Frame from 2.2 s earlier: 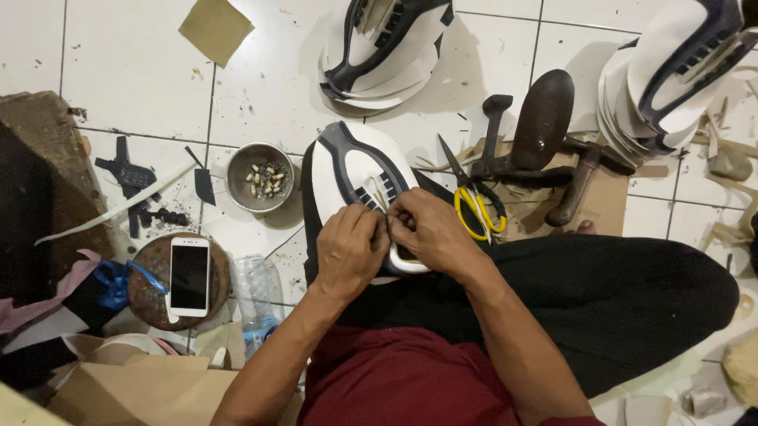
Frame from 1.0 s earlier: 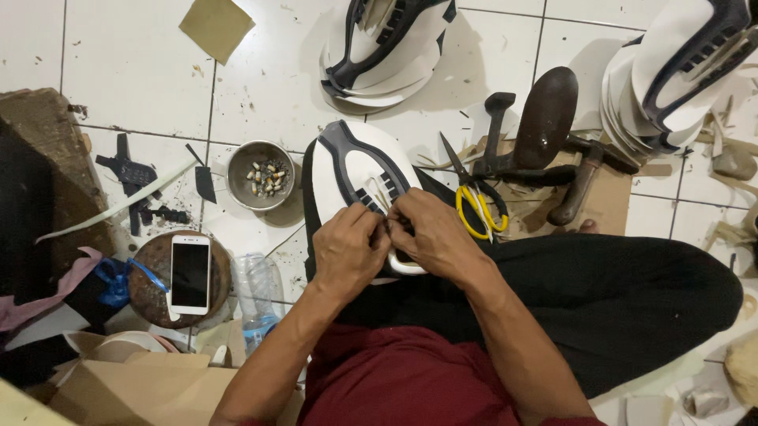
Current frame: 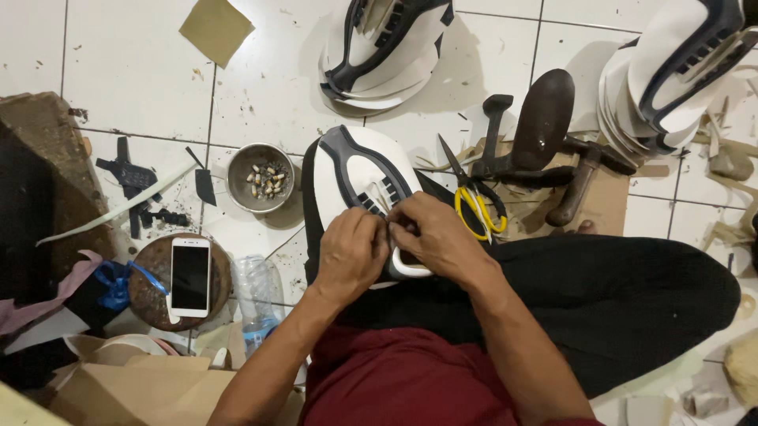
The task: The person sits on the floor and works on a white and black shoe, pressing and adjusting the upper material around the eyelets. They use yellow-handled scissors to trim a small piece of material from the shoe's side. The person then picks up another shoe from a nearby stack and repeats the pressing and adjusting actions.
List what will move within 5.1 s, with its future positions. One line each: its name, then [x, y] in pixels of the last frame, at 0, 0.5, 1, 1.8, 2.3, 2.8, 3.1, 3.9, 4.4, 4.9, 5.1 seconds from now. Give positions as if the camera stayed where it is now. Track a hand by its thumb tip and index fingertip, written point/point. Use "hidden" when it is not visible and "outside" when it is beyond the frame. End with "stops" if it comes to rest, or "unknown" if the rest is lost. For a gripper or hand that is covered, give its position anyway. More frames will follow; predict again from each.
white and black shoe upper: [371, 192] [378, 194] [415, 185] [415, 201] [402, 194] [364, 201] [370, 201] [391, 210] [373, 219] [368, 202] [368, 202]
left hand: [379, 235]/[380, 237] [395, 236]/[384, 224] [416, 251]/[415, 236] [407, 262]/[412, 246] [403, 257]/[404, 241] [404, 265]/[401, 238] [416, 273]/[406, 252] [410, 272]/[421, 241] [393, 246]/[400, 234] [391, 223]/[390, 219] [390, 224]/[394, 219]
right hand: [392, 237]/[394, 226] [405, 233]/[405, 225] [462, 249]/[453, 242] [443, 262]/[442, 261] [440, 252]/[442, 244] [439, 239]/[441, 227] [435, 236]/[437, 228] [430, 258]/[437, 259] [412, 239]/[411, 228] [403, 220]/[401, 214] [402, 219]/[402, 214]

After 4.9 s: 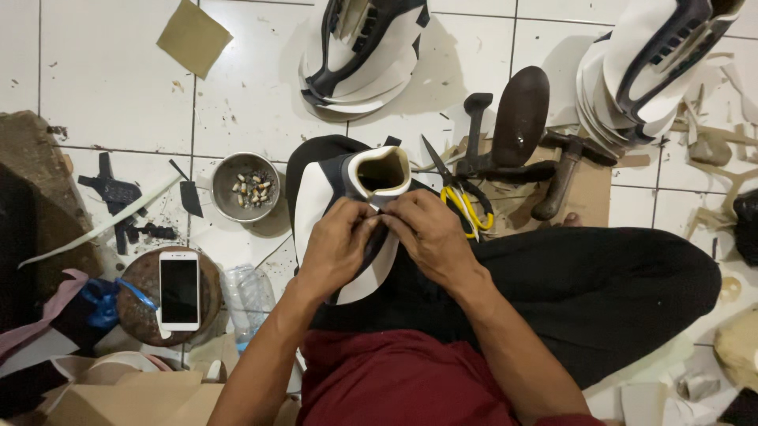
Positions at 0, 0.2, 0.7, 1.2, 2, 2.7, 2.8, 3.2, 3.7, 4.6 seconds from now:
white and black shoe upper: [351, 207] [351, 207] [351, 208] [351, 206] [350, 204] [351, 204] [353, 205] [385, 192] [389, 177] [406, 196]
left hand: [375, 226]/[373, 223] [374, 228]/[377, 223] [374, 220]/[377, 220] [377, 213]/[375, 218] [371, 214]/[376, 215] [374, 218]/[376, 223] [381, 224]/[384, 226] [379, 240]/[360, 225] [403, 220]/[398, 213] [406, 251]/[412, 233]
right hand: [386, 223]/[383, 217] [385, 223]/[384, 218] [388, 220]/[384, 216] [387, 217]/[385, 212] [390, 212]/[390, 208] [397, 217]/[397, 202] [402, 218]/[395, 196] [452, 212]/[462, 202] [455, 229]/[464, 212] [448, 255]/[444, 257]

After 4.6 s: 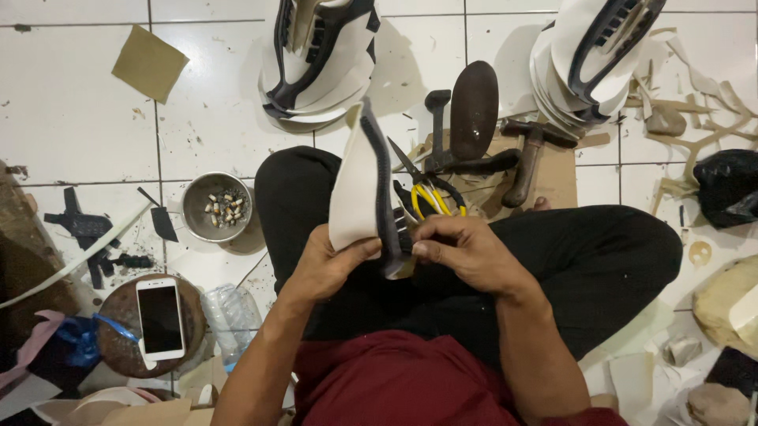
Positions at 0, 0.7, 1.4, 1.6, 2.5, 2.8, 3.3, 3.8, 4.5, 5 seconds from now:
white and black shoe upper: [371, 199] [371, 204] [359, 195] [402, 198] [480, 119] [478, 116] [474, 117] [470, 115] [471, 118] [421, 194]
left hand: [378, 253]/[383, 234] [374, 257]/[381, 240] [331, 227]/[335, 207] [358, 223]/[365, 200] [393, 159]/[394, 135] [428, 187]/[424, 167] [493, 196]/[469, 161] [478, 186]/[475, 161] [460, 194]/[453, 165] [409, 181]/[398, 161]
right hand: [416, 253]/[413, 255] [401, 266]/[405, 266] [464, 201]/[468, 157] [462, 221]/[444, 206] [496, 150]/[499, 132] [494, 146]/[484, 125] [491, 154]/[475, 132] [481, 160]/[468, 136] [480, 159]/[468, 139] [458, 197]/[453, 192]

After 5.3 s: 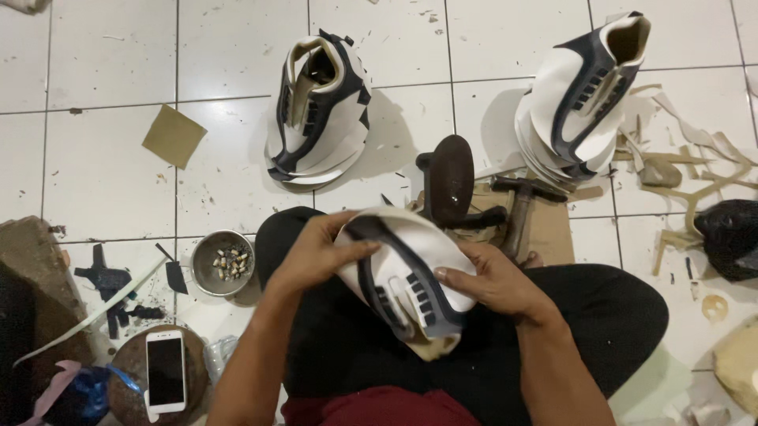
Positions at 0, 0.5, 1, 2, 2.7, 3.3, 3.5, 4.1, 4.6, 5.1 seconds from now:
white and black shoe upper: [405, 276] [409, 270] [404, 263] [401, 272] [405, 259] [403, 259] [398, 259] [364, 251] [357, 254] [367, 260]
left hand: [383, 257]/[385, 224] [371, 253]/[378, 235] [371, 259]/[376, 249] [366, 226]/[364, 232] [357, 251]/[380, 251] [376, 261]/[383, 256] [376, 270]/[385, 263] [352, 282]/[367, 264] [357, 273]/[364, 259] [395, 292]/[380, 277]
right hand: [435, 277]/[427, 269] [441, 258]/[438, 259] [440, 244]/[433, 232] [436, 259]/[432, 240] [442, 238]/[434, 225] [441, 239]/[435, 227] [441, 237]/[433, 228] [428, 244]/[416, 232] [405, 285]/[401, 276] [404, 287]/[407, 285]

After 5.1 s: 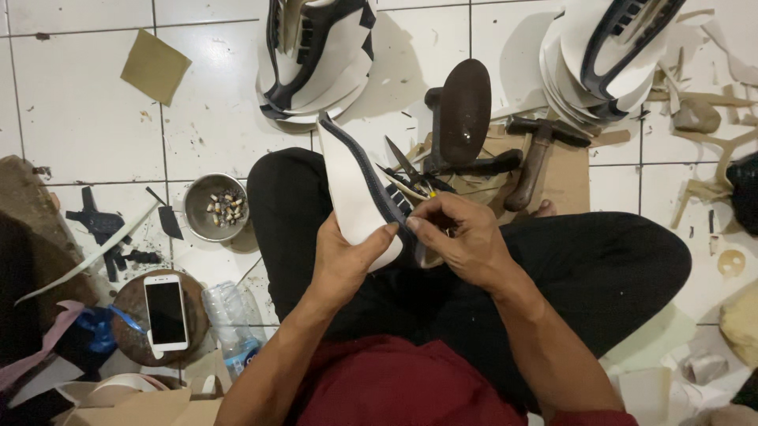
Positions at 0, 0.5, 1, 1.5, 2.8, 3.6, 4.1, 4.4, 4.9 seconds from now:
white and black shoe upper: [370, 199] [375, 197] [378, 197] [377, 197] [286, 209] [303, 211] stops
yellow-handled scissors: [418, 181] [418, 181] [418, 181] [418, 181] [393, 208] [332, 309] [359, 306] [351, 306] [348, 305]
left hand: [400, 234]/[384, 219] [404, 233]/[390, 219] [401, 234]/[386, 223] [402, 233]/[389, 219] [292, 249]/[271, 216] [305, 252]/[290, 216] [303, 252]/[289, 213] [305, 252]/[293, 216] [307, 253]/[294, 218]
right hand: [410, 228]/[413, 226] [410, 229]/[415, 225] [411, 232]/[415, 227] [409, 230]/[412, 227] [419, 224]/[435, 214] [388, 331]/[370, 332] [408, 325]/[382, 336] [399, 324]/[379, 337] [398, 323]/[375, 336]

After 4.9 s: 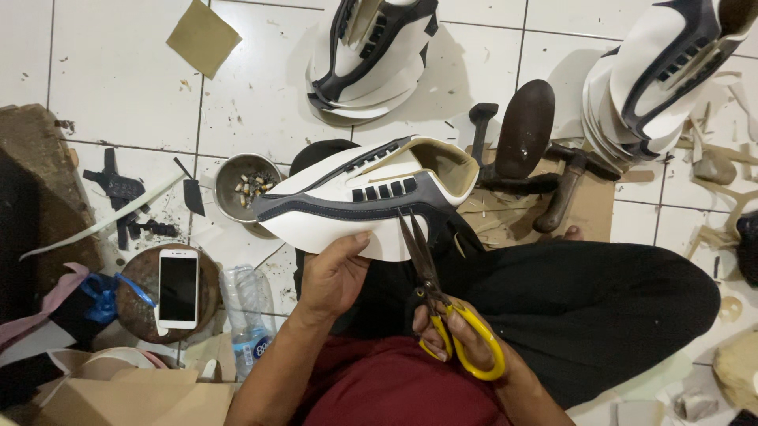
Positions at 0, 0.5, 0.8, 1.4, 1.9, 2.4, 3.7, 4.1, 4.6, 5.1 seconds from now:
white and black shoe upper: [367, 199] [364, 199] [361, 200] [356, 208] [346, 200] [348, 189] [350, 185] [346, 187] [343, 188] [371, 178]
yellow-handled scissors: [435, 296] [436, 295] [438, 294] [461, 281] [419, 299] [418, 289] [414, 282] [450, 271] [478, 227] [468, 216]
left hand: [363, 243]/[354, 206] [362, 243]/[351, 206] [364, 242]/[359, 209] [357, 245]/[349, 209] [330, 242]/[317, 221] [340, 226]/[339, 208] [342, 222]/[340, 215] [339, 246]/[342, 240] [316, 213]/[288, 192] [341, 196]/[334, 170]
right hand: [451, 323]/[419, 334] [455, 319]/[423, 339] [457, 313]/[425, 339] [478, 303]/[436, 312] [419, 318]/[411, 327] [418, 305]/[409, 316] [420, 295]/[404, 316] [452, 289]/[427, 298] [482, 243]/[500, 247] [481, 225]/[491, 205]

